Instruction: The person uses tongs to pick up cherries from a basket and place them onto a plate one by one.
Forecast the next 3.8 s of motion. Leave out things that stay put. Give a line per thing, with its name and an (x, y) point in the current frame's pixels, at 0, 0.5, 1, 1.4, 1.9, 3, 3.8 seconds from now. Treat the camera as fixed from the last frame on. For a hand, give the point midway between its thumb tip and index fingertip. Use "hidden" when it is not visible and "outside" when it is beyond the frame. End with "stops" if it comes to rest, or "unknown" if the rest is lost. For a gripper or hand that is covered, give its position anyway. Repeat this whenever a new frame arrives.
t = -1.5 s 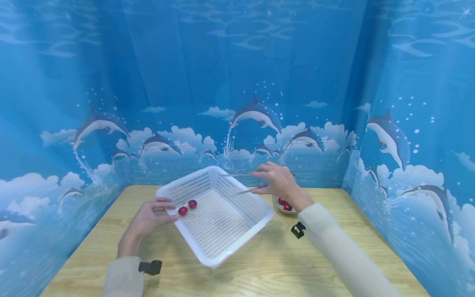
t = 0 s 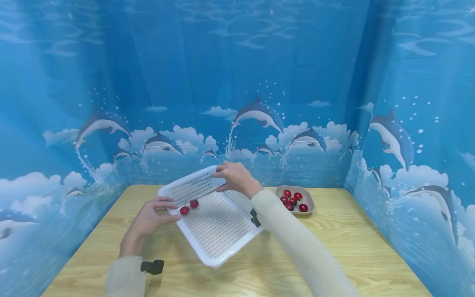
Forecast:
metal tongs: (217, 184) (213, 188) (214, 191) (214, 193) (214, 189) (226, 185) (245, 202)
dark red cherry: (194, 204) (194, 204) (194, 204) (194, 203) (192, 199) (195, 192) (210, 203)
right hand: (212, 185) (209, 192) (210, 195) (212, 197) (211, 192) (221, 188) (240, 203)

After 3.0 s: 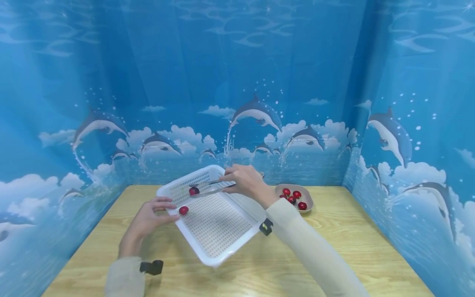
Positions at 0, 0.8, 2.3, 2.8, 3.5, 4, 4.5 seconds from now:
metal tongs: (224, 185) (244, 201) (266, 202) (277, 201) (298, 199) (308, 196) (314, 199)
dark red cherry: (194, 191) (209, 202) (230, 199) (240, 198) (261, 193) (273, 189) (280, 190)
right hand: (219, 188) (239, 203) (260, 205) (270, 203) (291, 201) (303, 198) (309, 199)

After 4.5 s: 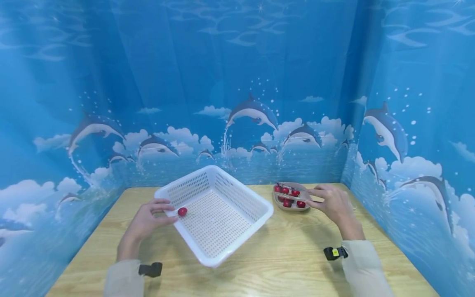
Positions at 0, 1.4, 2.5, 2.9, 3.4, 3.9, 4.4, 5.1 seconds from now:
metal tongs: (312, 196) (325, 203) (316, 195) (311, 193) (297, 196) (279, 198) (257, 193) (223, 187)
dark red cherry: (278, 189) (293, 199) (295, 204) stops
right hand: (307, 197) (317, 204) (308, 196) (302, 195) (288, 199) (272, 201) (248, 195) (217, 192)

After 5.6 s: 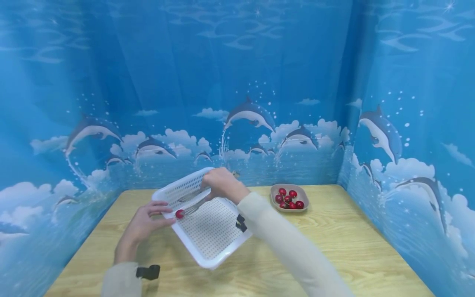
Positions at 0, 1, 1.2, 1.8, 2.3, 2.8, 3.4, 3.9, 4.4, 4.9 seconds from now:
metal tongs: (205, 193) (199, 200) (200, 199) (199, 197) (199, 199) (196, 199) (197, 197) (201, 194) (202, 193) (209, 188)
red cherry: (180, 214) (180, 214) (179, 213) (179, 210) (178, 210) (178, 208) (179, 206) (180, 203) (179, 202) (180, 197)

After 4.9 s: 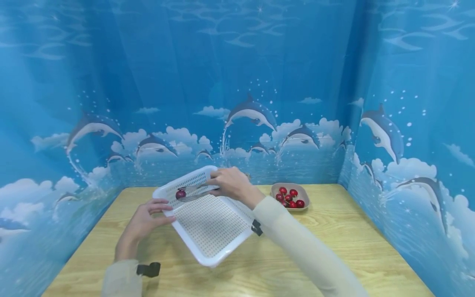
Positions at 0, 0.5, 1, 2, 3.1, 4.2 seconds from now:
metal tongs: (209, 186) (222, 186) (237, 186) (257, 185) (284, 183) (312, 189)
red cherry: (180, 195) (190, 192) (204, 189) (223, 187) (251, 184) (281, 188)
right hand: (206, 190) (218, 189) (232, 188) (251, 187) (279, 186) (307, 190)

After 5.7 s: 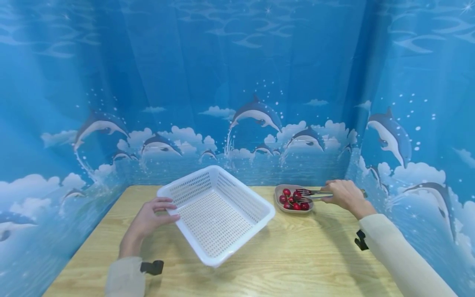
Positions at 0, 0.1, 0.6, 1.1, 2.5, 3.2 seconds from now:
metal tongs: (327, 194) (329, 195) (329, 194) (334, 196) (318, 225) (318, 230)
right hand: (320, 197) (321, 197) (321, 196) (327, 198) (312, 225) (314, 230)

